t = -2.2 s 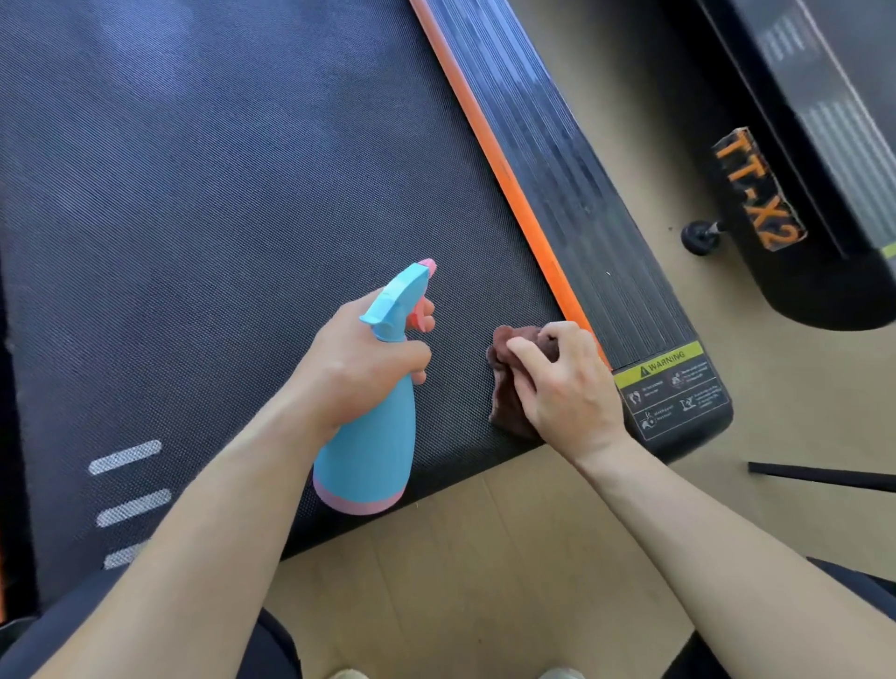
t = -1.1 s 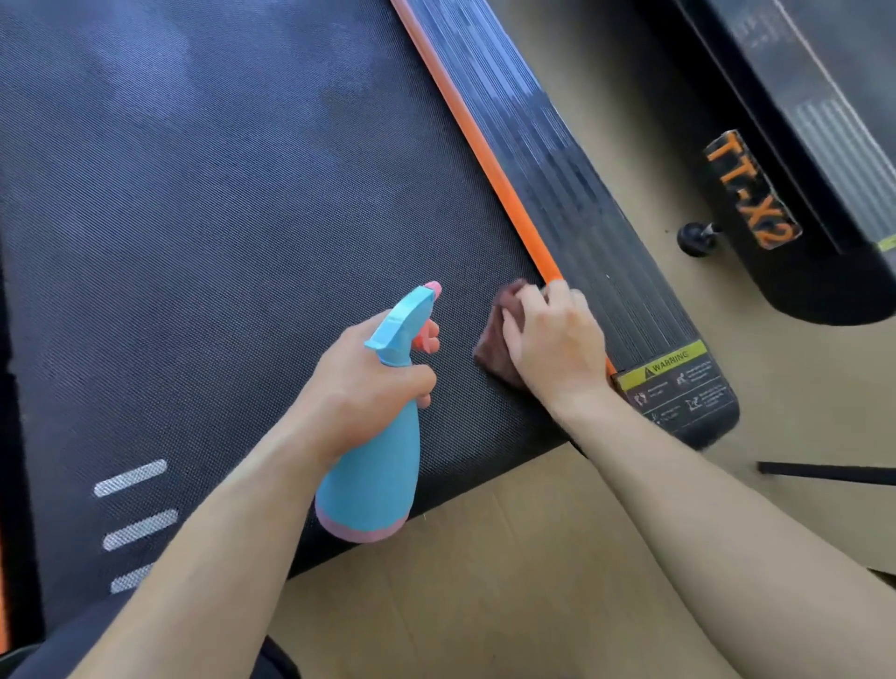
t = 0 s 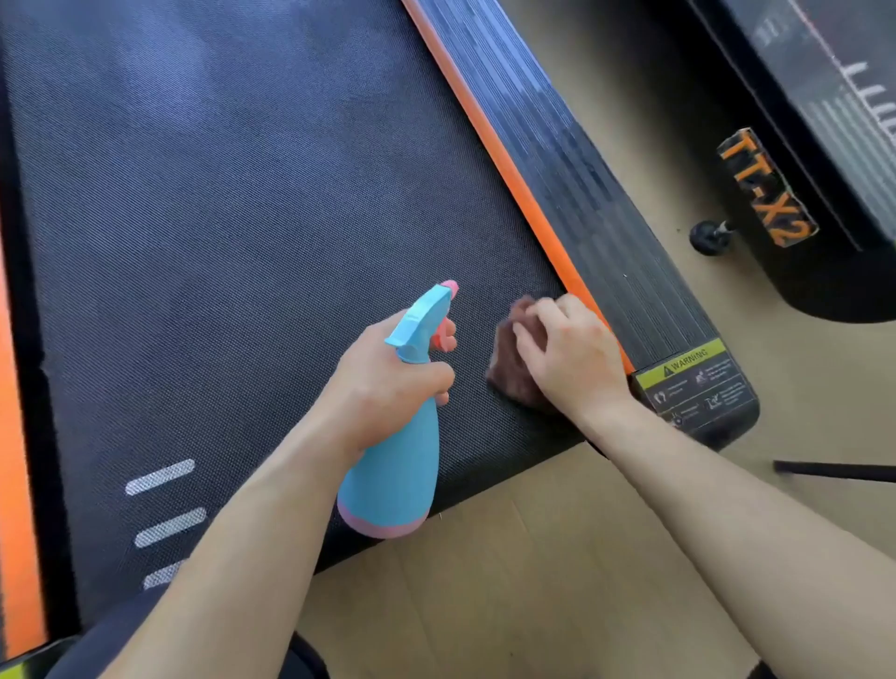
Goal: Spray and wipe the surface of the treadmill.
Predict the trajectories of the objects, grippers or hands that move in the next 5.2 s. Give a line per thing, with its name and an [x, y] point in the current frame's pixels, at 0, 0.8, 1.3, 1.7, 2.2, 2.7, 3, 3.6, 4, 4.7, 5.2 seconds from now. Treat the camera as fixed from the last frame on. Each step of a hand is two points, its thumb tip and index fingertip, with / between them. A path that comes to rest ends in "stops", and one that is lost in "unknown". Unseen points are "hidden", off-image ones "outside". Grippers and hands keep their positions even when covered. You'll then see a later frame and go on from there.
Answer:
blue spray bottle with pink nozzle: [398, 427] [373, 417] [384, 419] [433, 473] [534, 611] [497, 603] [449, 546] [422, 500] [350, 538] outside outside
brown cleaning cloth: [518, 354] [475, 393] [523, 367] [552, 484] [603, 530] [566, 395] [550, 427] [550, 410] [428, 470] [347, 498] [347, 501]
left hand: [447, 381]/[471, 304] [422, 370]/[441, 324] [431, 369]/[444, 326] [491, 430]/[500, 391] [579, 570]/[583, 530] [552, 556]/[548, 508] [496, 501]/[505, 443] [465, 458]/[475, 403] [402, 487]/[401, 426] outside/[240, 589] outside/[262, 626]
right hand: [521, 324]/[537, 322] [473, 361]/[489, 354] [526, 327]/[544, 327] [558, 452]/[570, 447] [617, 499]/[625, 488] [584, 383]/[600, 358] [552, 419]/[578, 402] [558, 377]/[579, 382] [420, 444]/[434, 440] [341, 465]/[363, 457] [335, 475]/[361, 467]

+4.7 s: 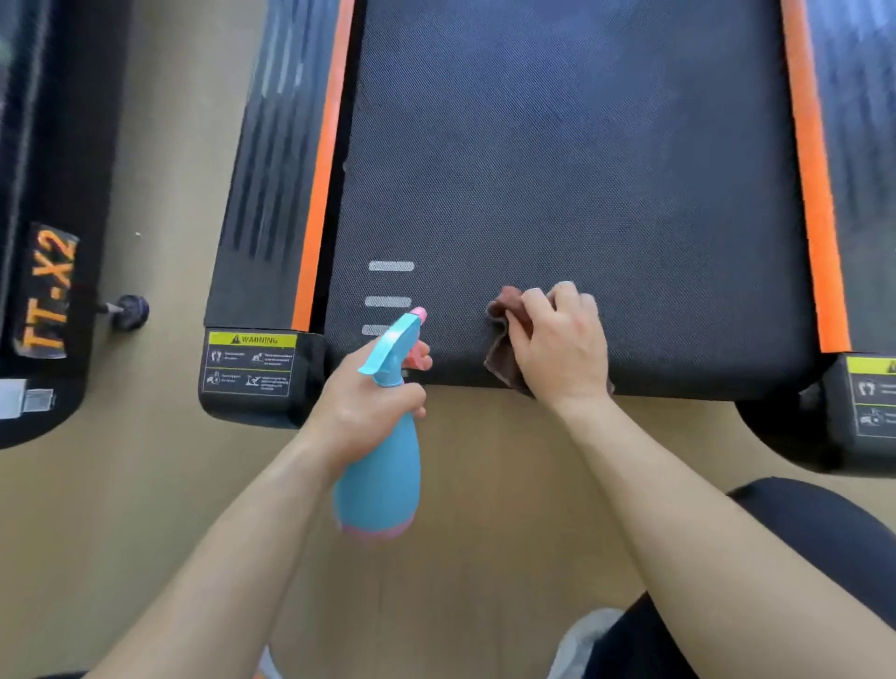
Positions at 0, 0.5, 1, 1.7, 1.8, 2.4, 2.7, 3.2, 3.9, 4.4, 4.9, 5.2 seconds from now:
blue spray bottle with pink nozzle: [382, 437] [371, 446] [367, 467] [279, 413] [277, 411] [257, 392] [241, 399] [248, 420] [330, 451] [416, 436] [385, 422] [367, 444]
brown cleaning cloth: [510, 339] [509, 342] [502, 427] [495, 287] [493, 270] [379, 229] [359, 243] [503, 305] [518, 333] [610, 313] [622, 308] [534, 344]
left hand: [415, 403]/[439, 342] [408, 425]/[433, 381] [398, 440]/[417, 420] [314, 385]/[333, 325] [314, 383]/[331, 312] [290, 356]/[308, 292] [275, 369]/[289, 304] [286, 401]/[318, 344] [373, 444]/[412, 392] [444, 412]/[471, 365] [419, 400]/[449, 368] [403, 427]/[427, 393]
right hand: [516, 311]/[534, 314] [511, 315]/[530, 322] [505, 390]/[518, 391] [492, 260]/[508, 251] [494, 241]/[516, 235] [368, 204]/[387, 194] [347, 216]/[363, 204] [501, 281]/[523, 274] [527, 317]/[545, 314] [614, 290]/[636, 281] [625, 284]/[647, 272] [536, 327]/[552, 314]

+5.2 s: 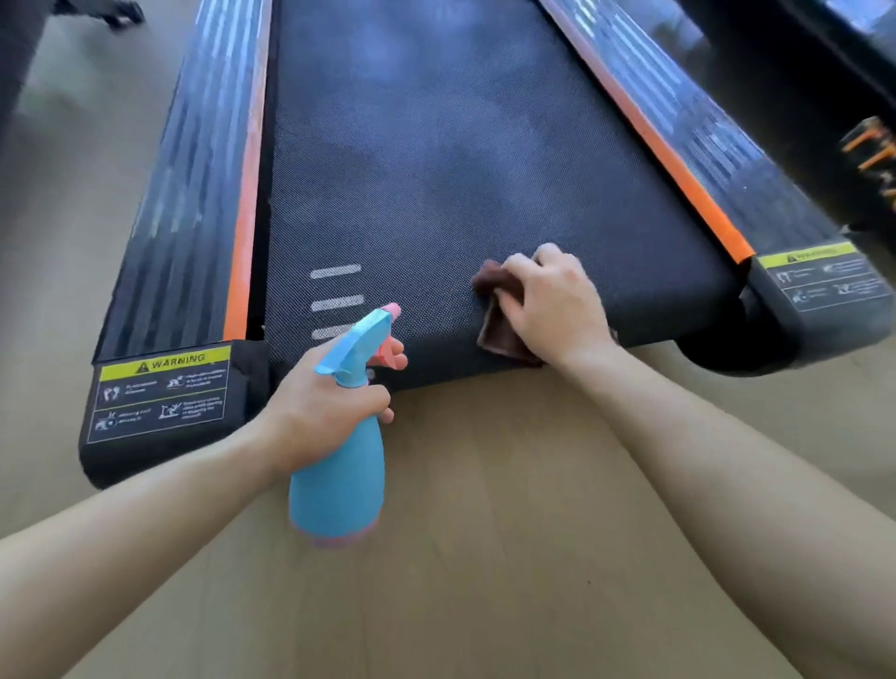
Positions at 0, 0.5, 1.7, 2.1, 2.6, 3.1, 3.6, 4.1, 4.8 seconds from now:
blue spray bottle with pink nozzle: [343, 438] [329, 436] [543, 466] [536, 463] [509, 440] [488, 439] [489, 443] [491, 447] [527, 444]
brown cleaning cloth: [501, 312] [473, 286] [646, 434] [679, 324] [678, 301] [658, 303] [662, 331] [673, 333] [653, 351]
left hand: [388, 403]/[408, 358] [370, 398]/[398, 332] [582, 451]/[602, 424] [575, 442]/[609, 402] [547, 416]/[582, 378] [526, 415]/[556, 387] [535, 421]/[557, 396] [532, 427]/[564, 392] [567, 423]/[607, 382]
right hand: [500, 291]/[511, 278] [463, 263]/[469, 249] [664, 398]/[670, 393] [693, 304]/[703, 300] [693, 286]/[706, 287] [676, 290]/[689, 290] [697, 312]/[711, 318] [720, 317]/[725, 327] [690, 334]/[689, 343]

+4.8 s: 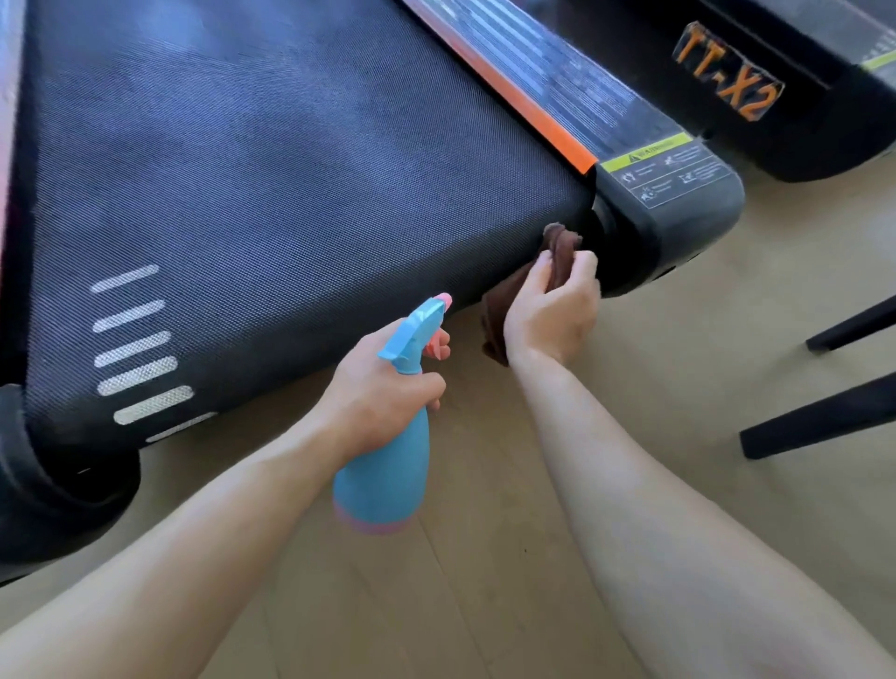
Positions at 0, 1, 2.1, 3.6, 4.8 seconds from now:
blue spray bottle with pink nozzle: [389, 424] [241, 474] [214, 536] [114, 588] outside
brown cleaning cloth: [524, 287] [327, 342] [334, 375] [364, 315] [232, 413]
left hand: [432, 387]/[464, 329] [291, 429]/[312, 377] [258, 491]/[278, 430] [163, 531]/[180, 475] [83, 642]/[97, 522]
right hand: [552, 258]/[556, 270] [330, 324]/[339, 301] [337, 359]/[345, 342] [362, 298]/[370, 273] [226, 389]/[213, 390]

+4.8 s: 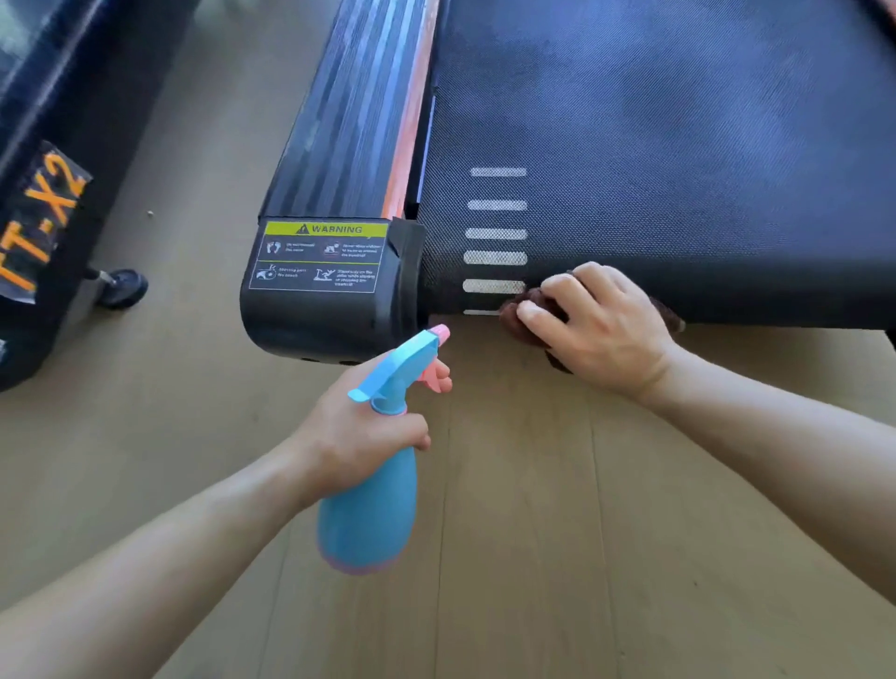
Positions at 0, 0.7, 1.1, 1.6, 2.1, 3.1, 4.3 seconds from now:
blue spray bottle with pink nozzle: [375, 459] [319, 456] [322, 438] [297, 446] [295, 451] [316, 453] [325, 410]
brown cleaning cloth: [543, 322] [502, 282] [488, 289] [466, 289] [456, 297] [508, 319] [457, 320]
left hand: [428, 437]/[456, 358] [390, 448]/[427, 395] [388, 424]/[418, 372] [360, 429]/[399, 373] [354, 432]/[395, 379] [368, 433]/[410, 375] [365, 376]/[401, 329]
right hand: [551, 300]/[536, 296] [497, 254]/[506, 249] [483, 261]/[499, 253] [456, 265]/[465, 255] [462, 270]/[454, 269] [519, 302]/[506, 292] [441, 290]/[438, 295]

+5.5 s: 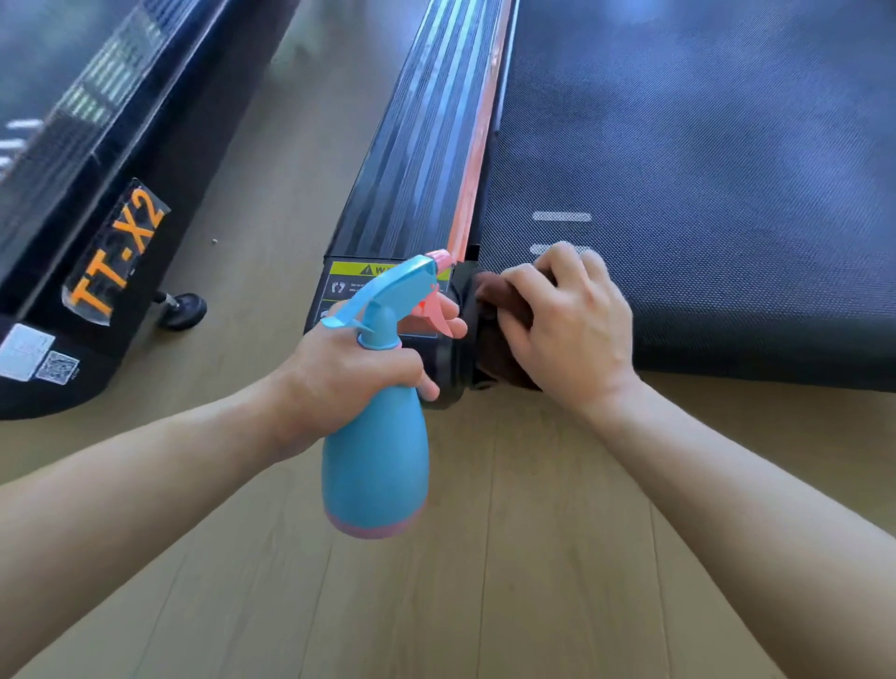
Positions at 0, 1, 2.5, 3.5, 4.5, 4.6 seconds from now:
blue spray bottle with pink nozzle: [378, 406] [361, 408] [372, 426] [385, 423] [435, 420] [439, 417]
brown cleaning cloth: [503, 329] [535, 359] [531, 367] [532, 341] [553, 346] [521, 329]
left hand: [425, 385]/[457, 339] [410, 385]/[439, 338] [408, 389]/[440, 339] [426, 382]/[449, 337] [479, 382]/[504, 334] [492, 378]/[508, 332]
right hand: [503, 291]/[519, 288] [540, 347]/[543, 333] [534, 356]/[538, 345] [527, 305]/[527, 304] [551, 308]/[556, 300] [519, 299]/[526, 285]

